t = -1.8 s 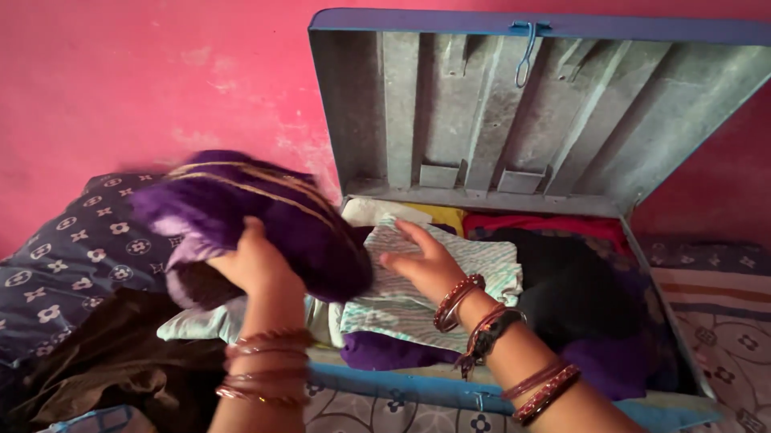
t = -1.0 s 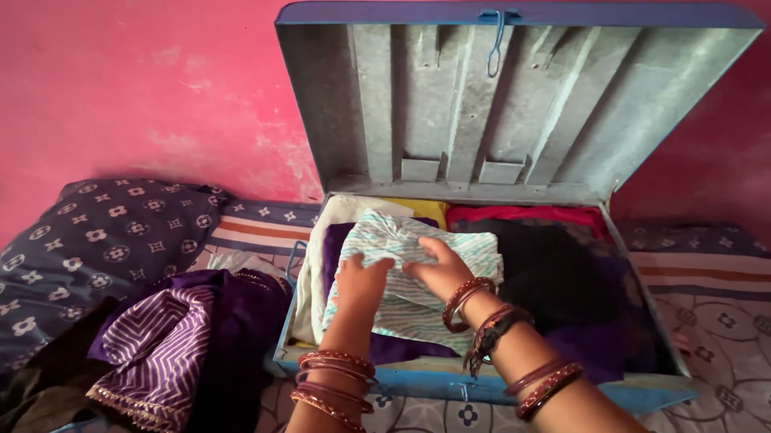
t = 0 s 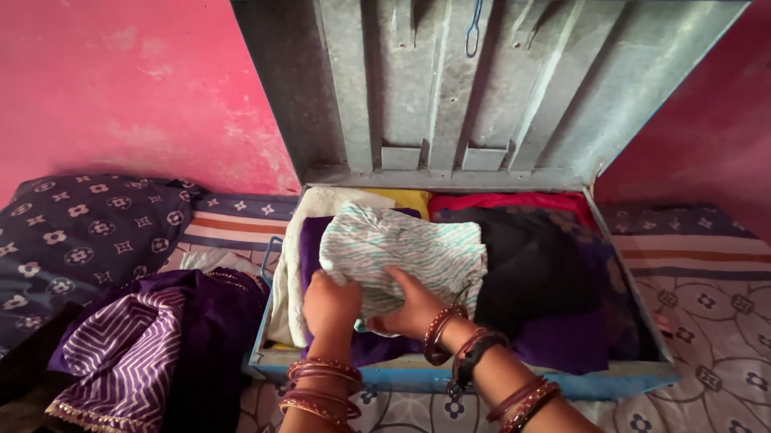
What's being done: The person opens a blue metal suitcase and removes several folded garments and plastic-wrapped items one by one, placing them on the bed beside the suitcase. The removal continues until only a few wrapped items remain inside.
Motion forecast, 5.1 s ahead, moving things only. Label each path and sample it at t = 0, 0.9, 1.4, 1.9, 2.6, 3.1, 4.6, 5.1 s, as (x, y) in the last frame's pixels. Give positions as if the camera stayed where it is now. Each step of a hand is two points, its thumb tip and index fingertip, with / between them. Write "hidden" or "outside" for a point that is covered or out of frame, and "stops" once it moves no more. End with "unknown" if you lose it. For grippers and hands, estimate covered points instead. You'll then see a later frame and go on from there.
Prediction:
white and green striped garment: (401, 262) (331, 214) (96, 294) (119, 337) stops
black garment: (536, 269) (536, 269) (536, 269) (536, 269) (525, 261) (498, 235) (438, 264) (413, 271)
left hand: (352, 282)/(329, 283) (363, 228)/(358, 208) (55, 260)/(78, 240) (395, 255)/(360, 233) (415, 331)/(394, 296) (421, 335)/(387, 287) (406, 251)/(397, 267) (351, 224)/(343, 214)
right hand: (372, 328)/(390, 265) (360, 270)/(354, 218) (355, 292)/(347, 253) (415, 287)/(425, 252) (476, 328)/(464, 301) (506, 201)/(497, 196) (460, 205)/(457, 223) (482, 179)/(476, 189)

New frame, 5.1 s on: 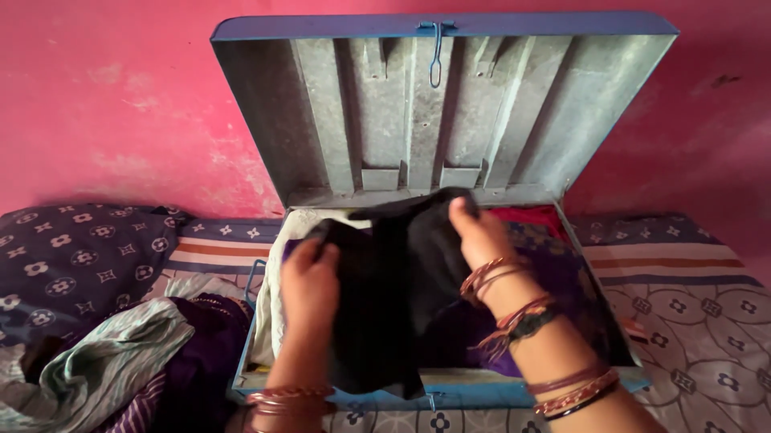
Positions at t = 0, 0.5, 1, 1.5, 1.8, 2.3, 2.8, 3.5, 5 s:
black garment: (383, 289) (364, 257) (365, 289) (383, 290) (385, 318) (394, 327) (385, 315) (394, 303) (373, 243)
left hand: (332, 246)/(325, 236) (218, 217)/(177, 202) (369, 337)/(351, 320) (349, 239)/(366, 241) (352, 245)/(343, 256) (409, 319)/(386, 275) (347, 274)/(342, 260) (322, 268)/(320, 249) (281, 218)/(311, 197)
right hand: (454, 198)/(450, 207) (521, 180)/(522, 191) (464, 215)/(456, 221) (412, 289)/(420, 227) (428, 255)/(427, 253) (406, 267)/(400, 267) (380, 295)/(384, 248) (394, 267)/(392, 251) (436, 255)/(433, 249)

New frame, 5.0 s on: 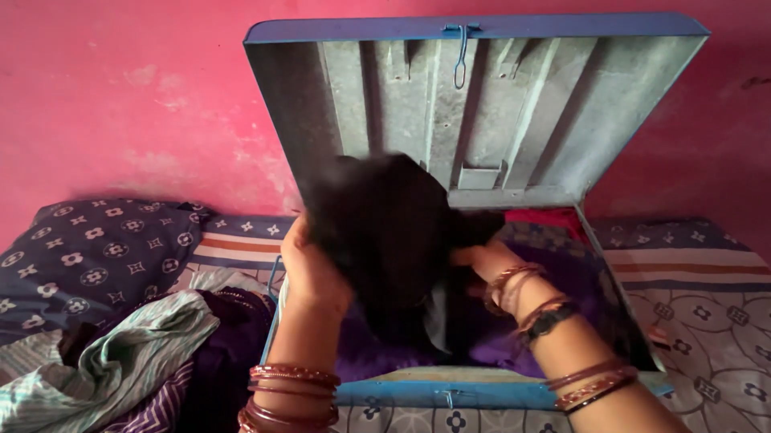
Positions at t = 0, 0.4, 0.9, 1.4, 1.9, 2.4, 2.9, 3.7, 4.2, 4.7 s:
black garment: (392, 241) (398, 265) (375, 264) (86, 194) (124, 311) stops
plain purple garment: (548, 295) (548, 295) (548, 295) (548, 295) (548, 295) (548, 295) (518, 289) (392, 261) (381, 252) (425, 232)
left hand: (306, 213)/(335, 193) (329, 194)/(371, 190) (387, 264)/(343, 220) (122, 177)/(37, 173) (356, 225)/(296, 197) (435, 265)/(392, 229) (440, 292)/(402, 253) (397, 253)/(398, 246) (381, 223)/(405, 216) (420, 278)/(375, 220)
right hand: (454, 255)/(451, 248) (412, 260)/(430, 174) (379, 226)/(370, 199) (355, 257)/(352, 211) (389, 271)/(391, 234) (453, 301)/(470, 255) (472, 325)/(476, 308) (417, 241)/(414, 249) (394, 271)/(398, 238) (478, 206)/(447, 205)

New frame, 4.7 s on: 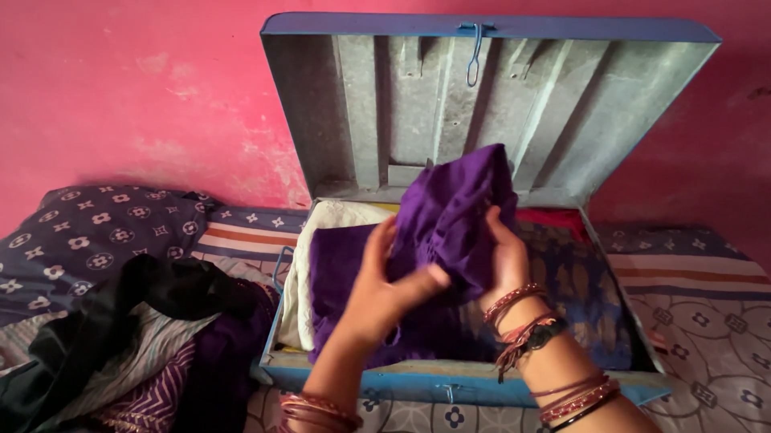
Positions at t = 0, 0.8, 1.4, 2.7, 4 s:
plain purple garment: (455, 223) (239, 183) (141, 316) stops
purple tunic with chevron panel: (349, 289) (349, 289) (349, 289) (413, 286) (404, 305)
left hand: (437, 273)/(393, 216) (265, 204)/(218, 180) (324, 266)/(314, 271) (370, 294)/(362, 283) (287, 296)/(248, 312)
right hand: (495, 205)/(463, 203) (401, 217)/(382, 214) (376, 293)/(378, 280) (473, 297)/(478, 304) (492, 281)/(511, 268)

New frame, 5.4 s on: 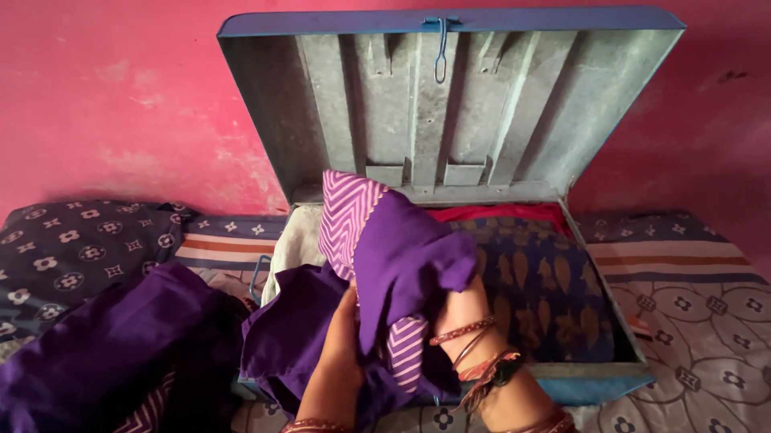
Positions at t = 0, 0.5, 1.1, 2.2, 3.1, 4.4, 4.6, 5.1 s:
purple tunic with chevron panel: (379, 283) (364, 306) (400, 250) (392, 266) (239, 240) (125, 348) stops
blue cloth with gold motifs: (530, 289) (530, 289) (530, 289) (530, 289) (530, 289) (530, 289) (530, 289) (511, 281)
left hand: (354, 285)/(381, 287) (363, 240)/(349, 224) (416, 338)/(353, 293) (422, 273)/(411, 215) (159, 218)/(106, 195) (399, 292)/(355, 265) (409, 319)/(373, 290) (410, 334)/(375, 302)
right hand: (452, 247)/(426, 243) (372, 329)/(389, 252) (465, 217)/(479, 197) (412, 235)/(413, 218) (358, 267)/(352, 263) (438, 314)/(460, 275) (442, 343)/(460, 292) (453, 326)/(457, 316)

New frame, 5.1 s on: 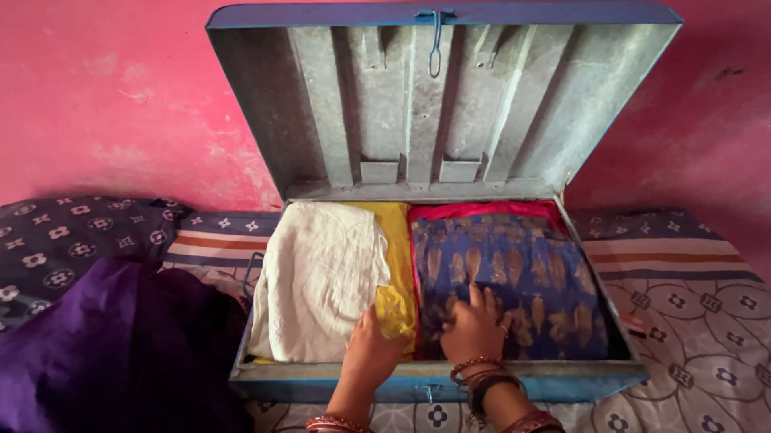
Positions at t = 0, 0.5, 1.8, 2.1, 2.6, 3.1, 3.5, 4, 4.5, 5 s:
blue cloth with gold motifs: (508, 286) (492, 273) (435, 288) (422, 269) (350, 277) (380, 287) (446, 274) (427, 301) (386, 281) (426, 296)
left hand: (406, 336)/(371, 303) (387, 300)/(374, 299) (365, 316)/(332, 302) (366, 262)/(370, 249) (308, 277)/(314, 263) (325, 263)/(325, 254) (208, 263)/(238, 272) (403, 325)/(385, 310) (371, 233)/(352, 217) (441, 368)/(416, 255)
right hand: (450, 327)/(453, 317) (455, 270)/(466, 281) (462, 276)/(475, 272) (378, 295)/(375, 260) (385, 274)/(373, 252) (423, 246)/(417, 249) (531, 225)/(500, 203) (497, 250)/(471, 239) (398, 281)/(439, 201) (486, 245)/(468, 238)

